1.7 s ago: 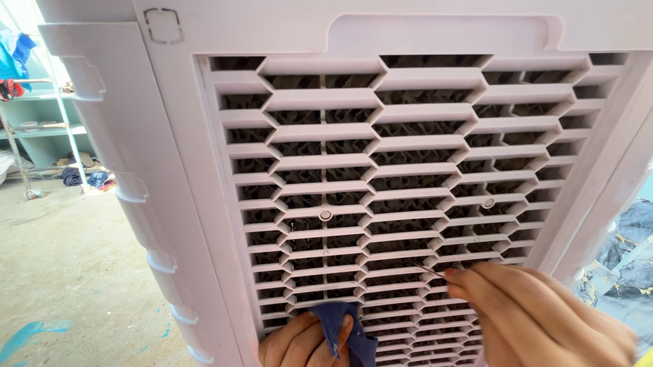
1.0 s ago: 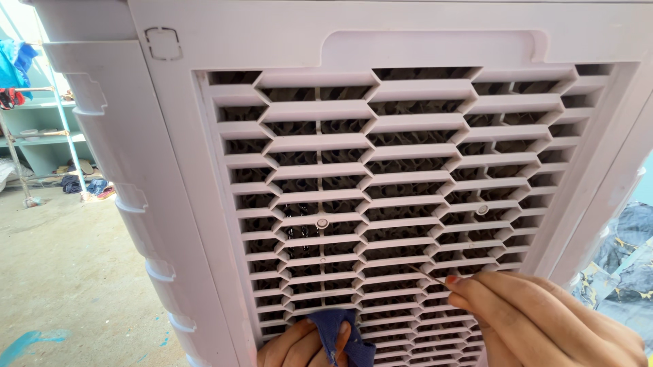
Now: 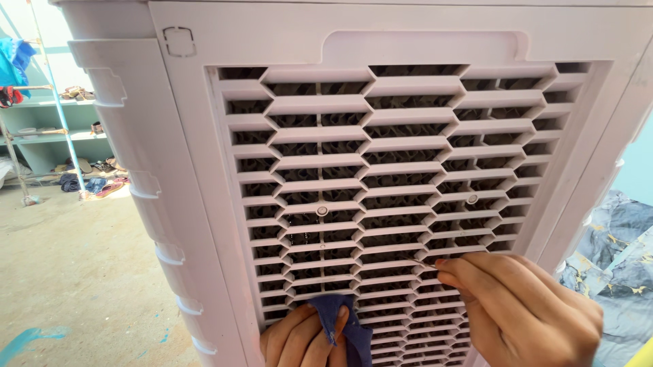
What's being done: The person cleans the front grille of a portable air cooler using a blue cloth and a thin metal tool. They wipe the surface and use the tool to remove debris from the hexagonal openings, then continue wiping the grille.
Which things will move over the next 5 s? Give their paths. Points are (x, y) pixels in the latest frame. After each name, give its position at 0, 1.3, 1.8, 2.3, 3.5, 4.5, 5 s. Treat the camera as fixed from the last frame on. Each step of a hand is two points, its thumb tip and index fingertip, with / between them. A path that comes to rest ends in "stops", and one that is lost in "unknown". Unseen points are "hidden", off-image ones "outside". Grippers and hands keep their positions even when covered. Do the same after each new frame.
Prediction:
dark blue cloth: (351, 330) (355, 338) (356, 338) (354, 347) (346, 354) outside outside
thin metal pick tool: (428, 265) (410, 258) (409, 251) (396, 253) (458, 289) (434, 291) (400, 279)
left hand: (339, 316)/(339, 314) (340, 315)/(338, 316) (336, 317)/(338, 313) (338, 311)/(334, 315) (316, 325)/(324, 312) (316, 330)/(324, 314) (326, 330)/(326, 313)
right hand: (454, 269)/(459, 257) (452, 256)/(445, 249) (443, 248)/(433, 246) (418, 243)/(419, 240) (506, 289)/(499, 288) (465, 292)/(469, 292) (428, 285)/(431, 277)

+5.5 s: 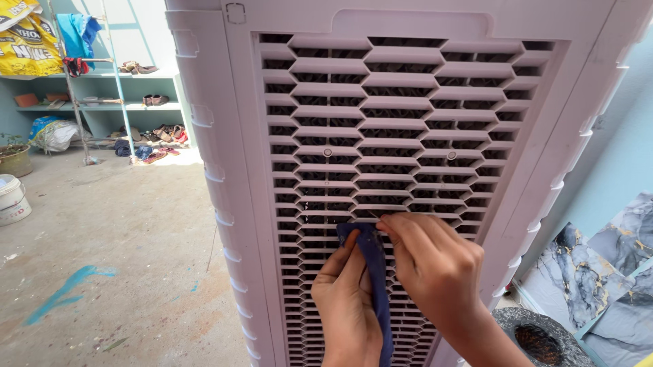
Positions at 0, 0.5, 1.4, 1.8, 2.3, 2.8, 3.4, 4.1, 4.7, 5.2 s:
dark blue cloth: (379, 285) (377, 288) (376, 288) (375, 288) (374, 289) (370, 288) (368, 292) stops
thin metal pick tool: (374, 215) (380, 217) (373, 214) (372, 213) (366, 214) (365, 213) (362, 217) (393, 205) (384, 210) (386, 207)
left hand: (357, 246)/(358, 234) (356, 240)/(355, 230) (356, 243)/(355, 233) (355, 242)/(355, 233) (355, 241)/(355, 233) (351, 244)/(350, 236) (350, 249)/(348, 239) stops
right hand: (396, 221)/(393, 218) (401, 213)/(403, 207) (396, 213)/(393, 209) (394, 208)/(390, 207) (388, 212)/(383, 207) (380, 210)/(377, 205) (377, 215)/(378, 212) (411, 193)/(417, 191) (405, 204)/(405, 203) (401, 200)/(405, 196)

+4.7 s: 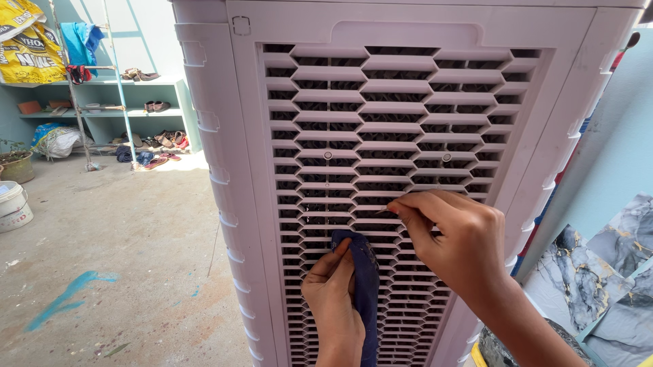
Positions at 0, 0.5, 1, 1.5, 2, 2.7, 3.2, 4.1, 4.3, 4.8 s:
thin metal pick tool: (382, 211) (383, 207) (361, 219) (383, 206) (378, 211) (379, 215) (375, 218) (381, 209) (393, 209) (400, 210)
right hand: (401, 204)/(401, 203) (397, 201)/(401, 197) (372, 217)/(378, 218) (399, 197)/(402, 199) (392, 204)/(397, 205) (388, 220)/(392, 217) (394, 218)/(386, 213) (401, 208)/(398, 204) (411, 202)/(407, 198) (413, 200)/(410, 195)

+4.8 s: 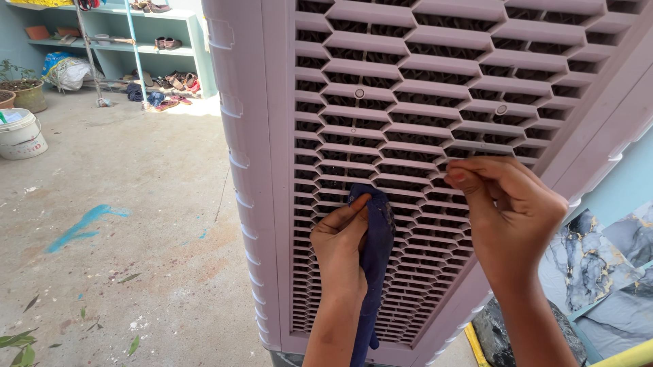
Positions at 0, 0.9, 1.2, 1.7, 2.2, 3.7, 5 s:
thin metal pick tool: (439, 171) (413, 188) (407, 182) (415, 184) (409, 185) (410, 182) (405, 188)
right hand: (456, 161)/(454, 155) (430, 196)/(432, 187) (424, 190)/(424, 181) (428, 187)/(428, 180) (426, 190)/(428, 180) (426, 187)/(427, 179) (430, 192)/(424, 186)

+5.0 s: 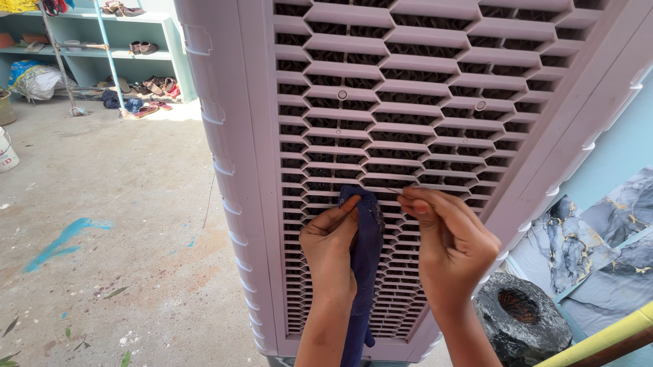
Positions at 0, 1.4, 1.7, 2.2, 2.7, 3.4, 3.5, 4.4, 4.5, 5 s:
dark blue cloth: (365, 265) (367, 267) (368, 269) (367, 269) (367, 271) (367, 275) (367, 275) (371, 300) (370, 298) (356, 337)
thin metal pick tool: (392, 191) (435, 248) (422, 264) (437, 259) (435, 255) (429, 243) (429, 234) (429, 221) stops
left hand: (357, 214)/(357, 202) (355, 216)/(355, 202) (355, 215)/(355, 202) (355, 216)/(355, 204) (355, 217)/(355, 205) (356, 219)/(357, 206) (357, 219)/(357, 207) (363, 254)/(366, 246) (361, 253)/(364, 244) (340, 287)/(345, 279)
right hand: (417, 194)/(411, 188) (462, 255)/(451, 247) (441, 283)/(444, 270) (452, 279)/(455, 269) (442, 277)/(446, 268) (444, 254)/(447, 245) (446, 248)/(445, 237) (437, 233)/(437, 224) stops

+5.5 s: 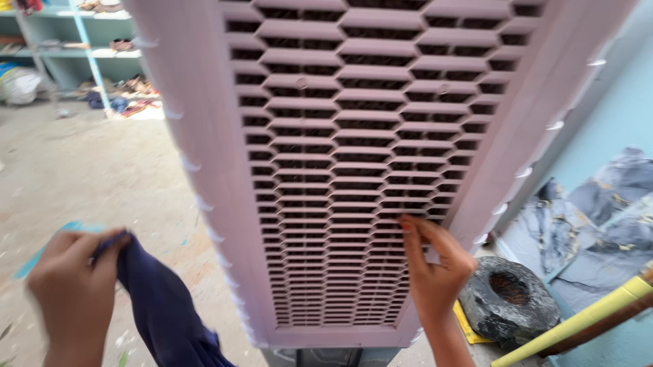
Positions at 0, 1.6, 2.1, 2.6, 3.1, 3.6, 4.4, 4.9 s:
dark blue cloth: (166, 311) (121, 249) (125, 329) (201, 356) (334, 358) (344, 365) (359, 347) (360, 338)
thin metal pick tool: (400, 214) hidden (395, 210) (415, 284) (347, 310) (361, 304) (366, 295) (347, 291)
left hand: (131, 252)/(136, 241) (89, 243)/(93, 231) (101, 263)/(126, 236) (198, 276)/(197, 267) (322, 303)/(319, 291) (344, 317)/(345, 303) (339, 331)/(348, 328) (368, 357)/(364, 350)

